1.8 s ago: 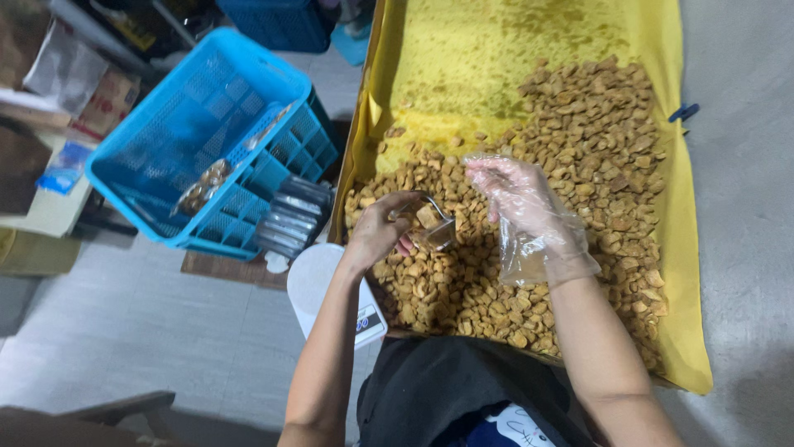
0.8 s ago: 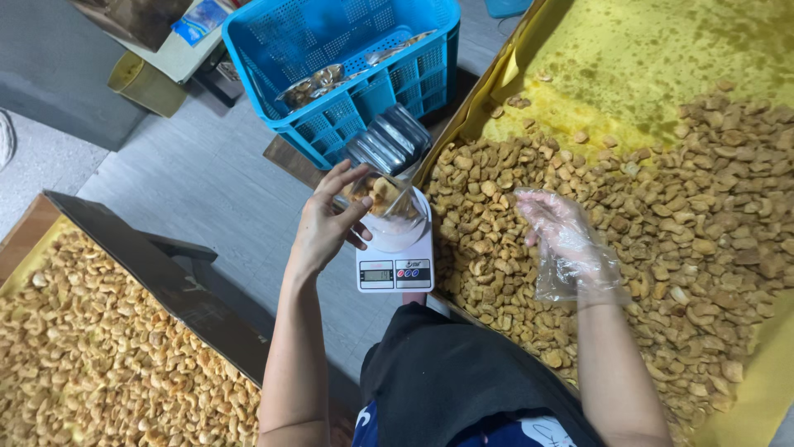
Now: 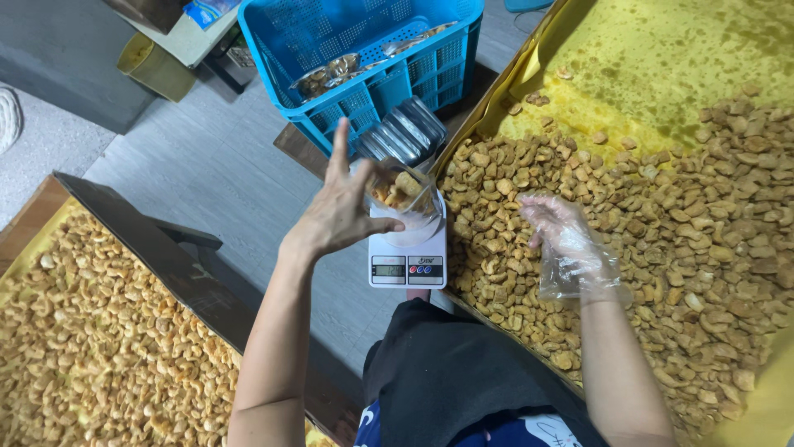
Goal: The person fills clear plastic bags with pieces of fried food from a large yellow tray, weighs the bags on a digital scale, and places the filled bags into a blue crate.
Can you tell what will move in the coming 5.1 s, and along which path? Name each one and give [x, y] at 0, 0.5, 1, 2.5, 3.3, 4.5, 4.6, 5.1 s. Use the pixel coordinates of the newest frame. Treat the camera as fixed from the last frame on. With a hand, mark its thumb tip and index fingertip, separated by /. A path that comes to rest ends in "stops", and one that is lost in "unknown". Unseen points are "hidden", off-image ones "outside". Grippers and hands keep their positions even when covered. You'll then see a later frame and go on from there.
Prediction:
clear plastic pouch with silver back: [403, 195] [479, 143] [589, 135] [557, 162] [493, 289] [491, 287] [491, 285] [486, 277]
left hand: [401, 230]/[385, 177] [460, 89]/[441, 96] [630, 81]/[615, 57] [594, 110]/[573, 99] [493, 228]/[499, 218] [483, 227]/[463, 221] [467, 217]/[450, 216] [479, 215]/[497, 188]
right hand: [524, 215]/[520, 204] [536, 217]/[505, 222] [601, 204]/[585, 182] [611, 271]/[560, 202] [510, 234]/[510, 228] [539, 226]/[531, 218] [540, 224]/[532, 214] [518, 215]/[508, 206]

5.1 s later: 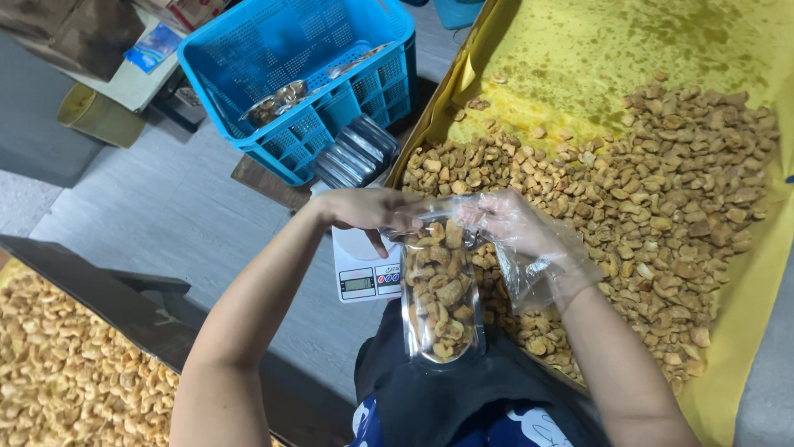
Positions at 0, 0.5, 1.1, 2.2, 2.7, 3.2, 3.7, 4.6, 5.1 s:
clear plastic pouch with silver back: [439, 281] [390, 163] [286, 37] [327, 93] [306, 97] stops
clear plastic pouch with silver back: hidden hidden hidden hidden hidden [344, 193] [364, 144] [500, 185] [547, 204]
left hand: [421, 222]/[437, 195] [360, 122]/[371, 113] [267, 19]/outside [292, 76]/[298, 86] [331, 199]/[336, 191] [335, 195]/[334, 195] [376, 181]/[378, 176] [489, 225]/[496, 226] [537, 235]/[555, 225]
right hand: [458, 218]/[449, 211] [396, 101]/[385, 95] outside [341, 55]/[337, 47] [383, 125]/[391, 112] [423, 179]/[428, 171] [479, 224]/[480, 207] [507, 218]/[501, 226] [551, 233]/[544, 239]

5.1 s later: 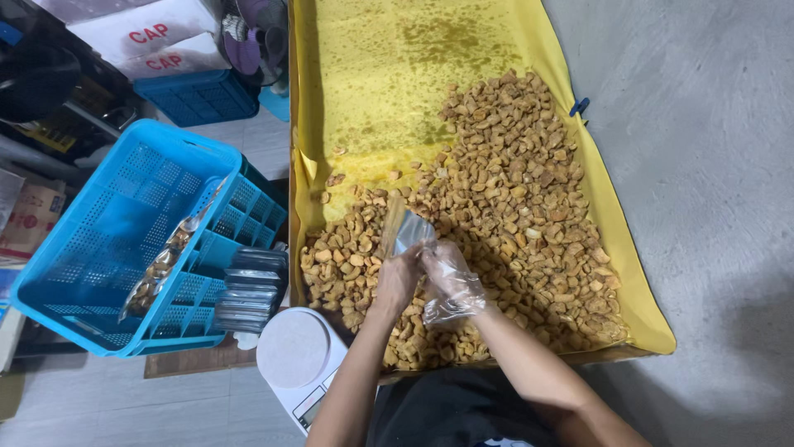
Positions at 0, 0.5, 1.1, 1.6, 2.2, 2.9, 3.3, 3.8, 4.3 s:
clear plastic pouch with silver back: [406, 231] [415, 221] [401, 224] [394, 235] [387, 248] [408, 234] [403, 237] [384, 238] [310, 220]
left hand: [414, 258]/[421, 242] [398, 263]/[380, 225] [396, 252]/[372, 214] [340, 258]/[335, 251] [350, 246]/[351, 248] [347, 243]/[355, 247] [350, 243]/[363, 244] [376, 249]/[379, 239] [296, 244]/[290, 201]
right hand: [423, 250]/[422, 257] [416, 231]/[418, 233] [402, 236]/[393, 204] [438, 233]/[424, 217] [416, 248]/[405, 242] [451, 229]/[453, 220] [431, 235]/[424, 222] [396, 251]/[386, 231] [373, 228]/[376, 205]

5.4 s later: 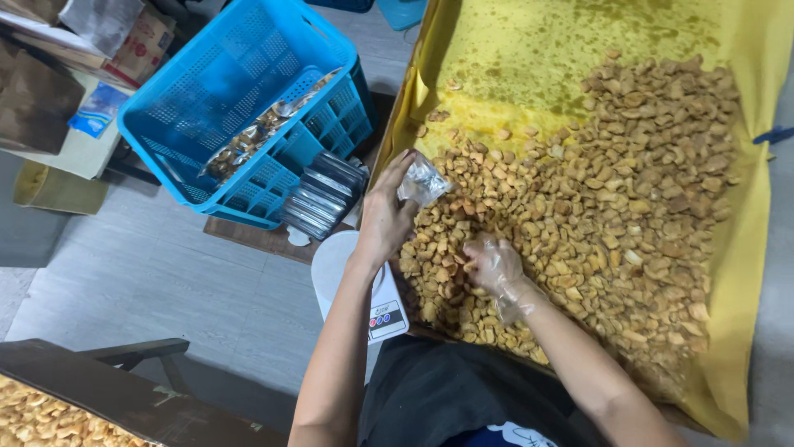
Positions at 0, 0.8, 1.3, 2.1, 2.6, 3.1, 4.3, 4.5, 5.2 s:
clear plastic pouch with silver back: [422, 181] [517, 225] [497, 217] [443, 178] [442, 167] [503, 218] [479, 201] [474, 205] [512, 218]
handful of fried food pieces: hidden hidden hidden hidden [490, 271] [582, 209] hidden hidden hidden
handful of fried food pieces: hidden hidden hidden hidden hidden hidden hidden [500, 283] [581, 206]
left hand: [412, 204]/[411, 154] [520, 248]/[507, 198] [497, 234]/[490, 179] [435, 197]/[419, 149] [431, 183]/[414, 133] [504, 235]/[502, 188] [473, 217]/[466, 167] [467, 220]/[457, 171] [510, 243]/[507, 188]
right hand: [471, 272]/[465, 247] [562, 200]/[552, 180] [548, 201]/[537, 167] [488, 294]/[487, 249] [491, 294]/[476, 277] [621, 196]/[606, 165] [471, 338]/[471, 295] [497, 319]/[498, 298] [602, 197]/[605, 175]

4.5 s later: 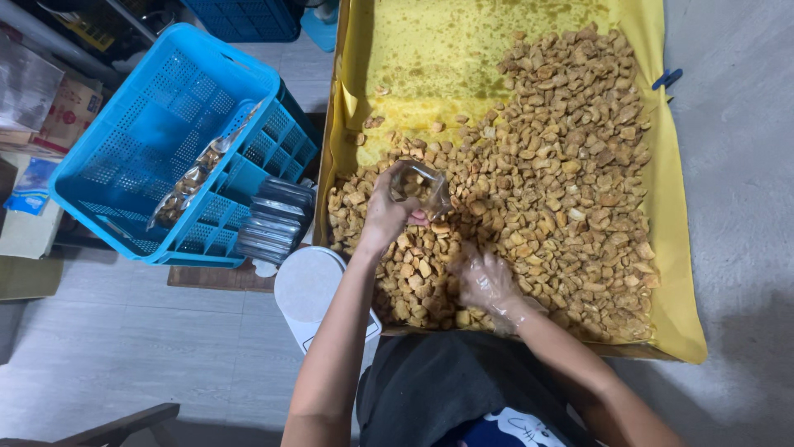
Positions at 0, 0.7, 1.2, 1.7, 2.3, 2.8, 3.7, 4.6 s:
clear plastic pouch with silver back: [419, 190] [455, 194] [466, 195] [467, 202] [453, 199] [476, 207] [438, 215] [291, 277]
handful of fried food pieces: [466, 263] [503, 166] [472, 191] hidden hidden hidden hidden hidden
handful of fried food pieces: hidden hidden hidden hidden [510, 267] [522, 177] hidden hidden
left hand: [415, 205]/[399, 162] [458, 218]/[446, 169] [462, 211]/[454, 166] [452, 205]/[460, 171] [441, 203]/[449, 167] [468, 217]/[474, 179] [416, 212]/[421, 177] [257, 287]/[243, 263]
right hand: [470, 298]/[467, 278] [519, 153]/[517, 134] [513, 168]/[476, 142] [494, 204]/[465, 193] [500, 281]/[498, 267] [551, 154]/[520, 142] [514, 190]/[478, 161] [449, 221]/[439, 199]

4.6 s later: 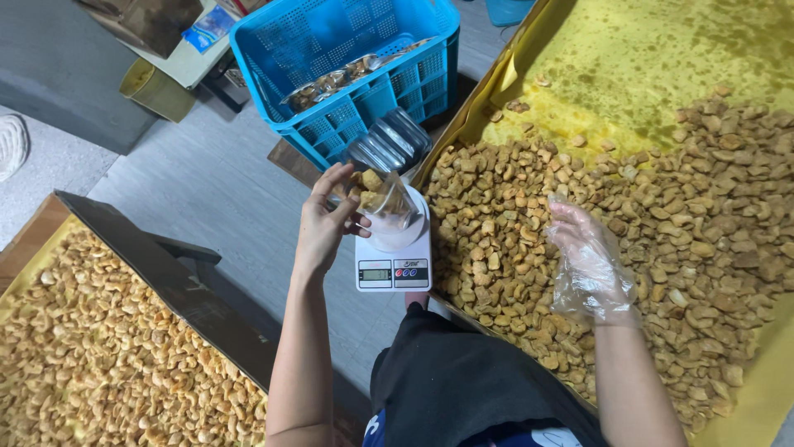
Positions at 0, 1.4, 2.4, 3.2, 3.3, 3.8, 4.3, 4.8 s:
clear plastic pouch with silver back: [383, 204] [385, 191] [391, 192] [389, 187] [397, 175] [520, 84] [576, 75] [615, 124]
left hand: [353, 196]/[352, 170] [370, 196]/[366, 184] [379, 188]/[364, 174] [384, 174]/[380, 169] [388, 149]/[381, 143] [488, 81]/outside [572, 143]/[539, 51] [588, 107]/outside
right hand: [548, 233]/[551, 207] [561, 217]/[557, 205] [554, 227]/[554, 209] [525, 244]/[526, 232] [524, 240]/[502, 231] [557, 171]/[529, 154] [596, 169]/[574, 144] [613, 188]/[597, 142]

